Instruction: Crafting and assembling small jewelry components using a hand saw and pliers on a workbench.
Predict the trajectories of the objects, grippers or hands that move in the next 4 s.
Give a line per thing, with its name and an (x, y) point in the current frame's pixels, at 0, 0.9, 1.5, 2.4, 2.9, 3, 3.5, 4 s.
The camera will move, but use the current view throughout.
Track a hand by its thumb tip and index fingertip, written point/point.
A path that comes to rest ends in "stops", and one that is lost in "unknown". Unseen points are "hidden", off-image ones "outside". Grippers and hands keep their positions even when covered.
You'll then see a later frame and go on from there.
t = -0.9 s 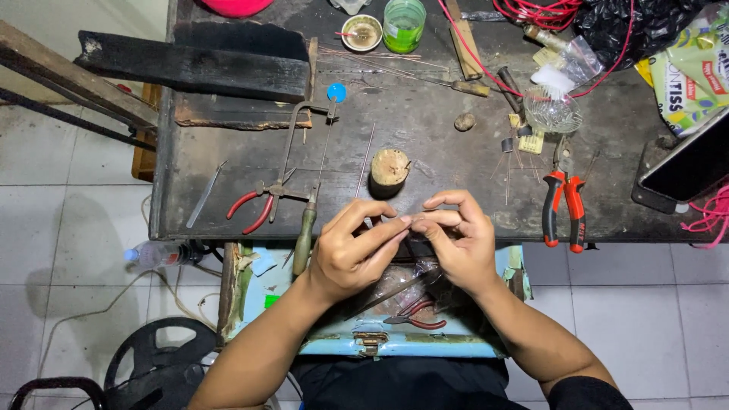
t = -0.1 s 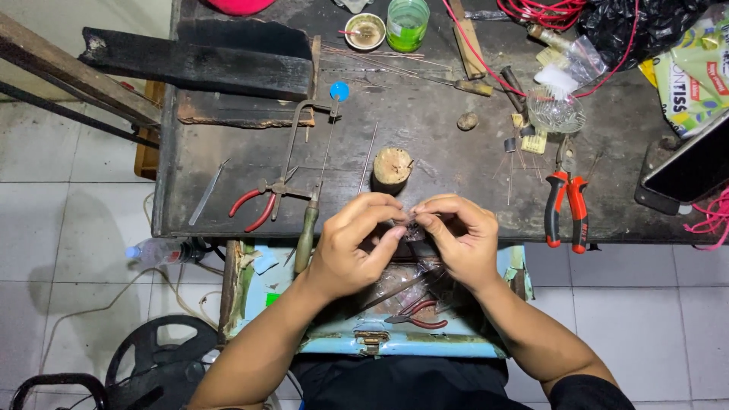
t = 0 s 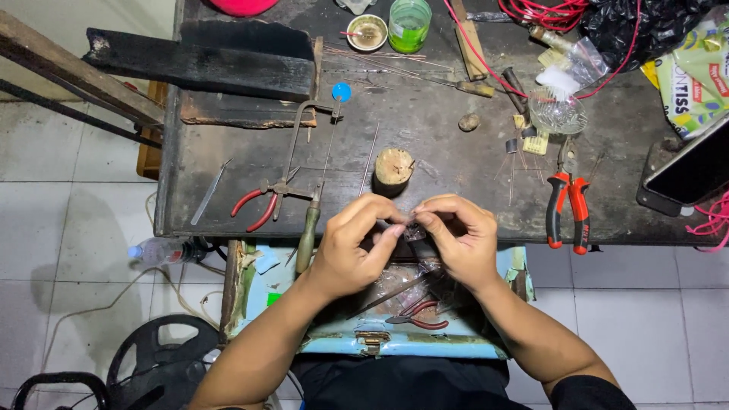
small metal jewelry piece: (410, 218) (400, 217) (410, 235) (400, 288) (409, 304) (411, 310) hidden hidden
left hand: (402, 224)/(406, 222) (394, 221)/(390, 209) (399, 235)/(403, 235) (394, 291)/(389, 294) (401, 303)/(398, 304) (405, 312)/(403, 311) (360, 266)/(359, 253) (356, 230)/(352, 217)
right hand: (417, 210)/(417, 212) (410, 218)/(410, 215) (421, 234)/(419, 237) (407, 289)/(404, 289) (414, 304)/(414, 305) (417, 310)/(421, 315) (466, 262)/(465, 252) (515, 109)/(584, 63)

